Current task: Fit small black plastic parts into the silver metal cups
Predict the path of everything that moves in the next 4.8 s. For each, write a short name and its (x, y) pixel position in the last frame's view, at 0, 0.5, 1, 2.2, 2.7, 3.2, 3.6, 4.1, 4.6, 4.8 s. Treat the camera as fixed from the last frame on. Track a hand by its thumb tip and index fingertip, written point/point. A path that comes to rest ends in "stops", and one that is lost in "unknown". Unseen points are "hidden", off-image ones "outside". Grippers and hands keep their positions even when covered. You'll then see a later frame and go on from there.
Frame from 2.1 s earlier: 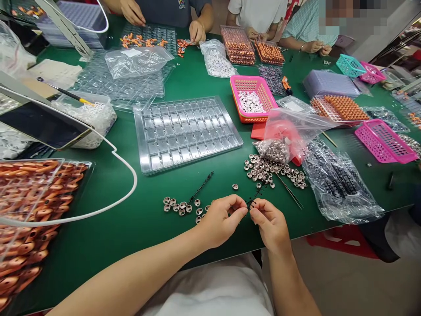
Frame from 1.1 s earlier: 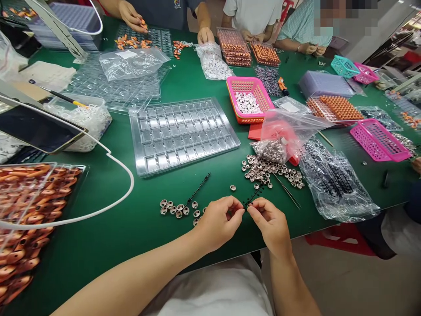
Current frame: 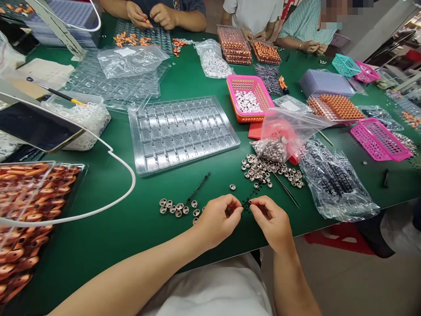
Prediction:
black plastic sprue strip with small parts: (247, 204) (249, 210) (246, 204) (245, 204) (246, 206) (238, 198) (239, 197) (244, 199) stops
left hand: (242, 209)/(241, 213) (253, 216)/(245, 219) (244, 210)/(241, 214) (246, 206)/(244, 209) (249, 207)/(244, 209) (241, 196)/(238, 202) (241, 198)/(238, 201) (242, 204)/(241, 207) (243, 202)/(243, 207) (244, 201)/(241, 208)

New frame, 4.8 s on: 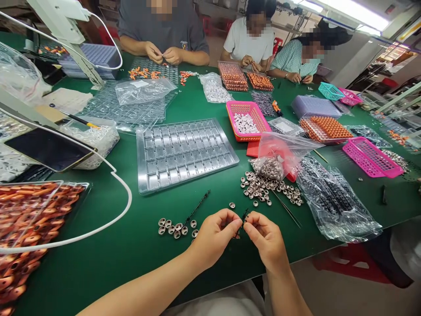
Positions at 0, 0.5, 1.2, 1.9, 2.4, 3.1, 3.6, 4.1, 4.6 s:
black plastic sprue strip with small parts: (242, 221) (243, 228) (238, 224) (242, 223) (245, 222) (246, 234) (240, 228) (242, 225) (245, 223)
left hand: (244, 221)/(242, 228) (247, 222)/(242, 230) (243, 217)/(238, 225) (243, 223)/(240, 229) (242, 226)/(242, 231) (251, 229)/(245, 236) (243, 224)/(239, 230) (243, 225)/(240, 231) (243, 228)/(241, 234)
right hand: (246, 224)/(247, 230) (247, 226)/(248, 233) (253, 224)/(253, 230) (254, 223)/(253, 225) (250, 224)/(249, 226) (250, 227)/(251, 233) (255, 228)/(253, 233) (255, 222)/(253, 224) (249, 221)/(250, 223)

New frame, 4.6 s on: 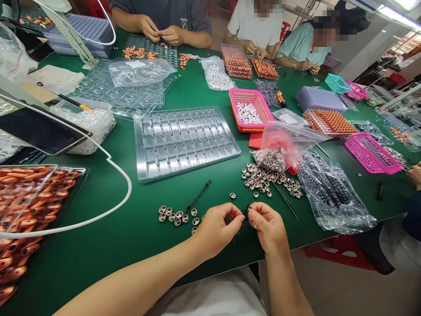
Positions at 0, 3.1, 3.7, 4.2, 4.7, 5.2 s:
black plastic sprue strip with small parts: (246, 212) (131, 182) (248, 214) (249, 218) (250, 217) (255, 225)
left hand: (244, 217)/(242, 223) (131, 161)/(141, 168) (250, 218)/(251, 212) (250, 223)/(255, 218) (252, 224)/(255, 219) (258, 227)/(257, 225)
right hand: (250, 211)/(250, 213) (250, 211)/(250, 207) (263, 213)/(259, 213) (262, 215)/(260, 213) (259, 213)/(259, 214) (264, 217)/(262, 218)

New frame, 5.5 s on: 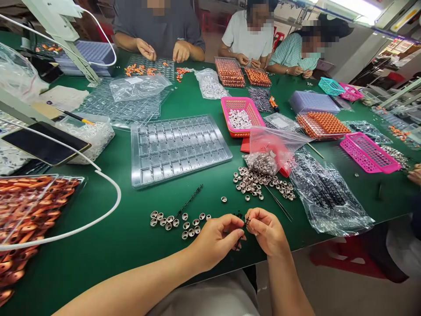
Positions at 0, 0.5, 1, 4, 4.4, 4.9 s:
black plastic sprue strip with small parts: (243, 230) (243, 230) (245, 231) (160, 169) (181, 178) (184, 182)
left hand: (246, 232)/(245, 230) (249, 232)/(245, 230) (250, 233)/(245, 232) (161, 159)/(166, 151) (183, 168)/(185, 165) (186, 187)/(193, 183)
right hand: (252, 221)/(251, 223) (253, 222)/(251, 224) (254, 224)/(251, 226) (245, 217)/(247, 219) (245, 218)/(246, 220) (241, 219)/(241, 221)

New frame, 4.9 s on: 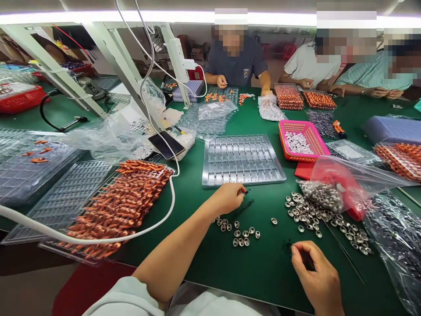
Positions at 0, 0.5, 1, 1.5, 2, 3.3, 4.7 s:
black plastic sprue strip with small parts: (241, 192) (245, 201) (248, 194) (249, 195) (251, 195) (272, 217) (268, 211)
bare black plastic sprue strip: (243, 210) (247, 203) (249, 195) (250, 196) (251, 198) (274, 219) (270, 214)
left hand: (243, 198)/(247, 195) (251, 206)/(249, 202) (250, 202)/(250, 198) (255, 196)/(248, 193) (256, 190)/(249, 189) (276, 208)/(270, 205) (275, 204)/(271, 201)
right hand: (296, 249)/(295, 252) (295, 250)/(294, 253) (295, 249)/(294, 254) (296, 249)/(295, 254) (299, 248)/(298, 251) (281, 244)/(287, 229) (283, 236)/(278, 238)

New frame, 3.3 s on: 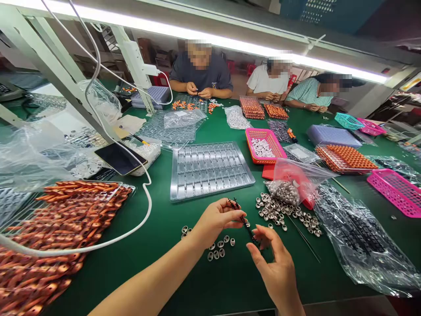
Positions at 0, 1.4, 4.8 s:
black plastic sprue strip with small parts: (243, 220) (240, 215) (171, 145)
bare black plastic sprue strip: (245, 222) (242, 218) (172, 147)
left hand: (245, 211)/(241, 209) (244, 207)/(242, 205) (178, 150)/(176, 148)
right hand: (253, 245)/(257, 230) (254, 237)/(251, 240) unknown

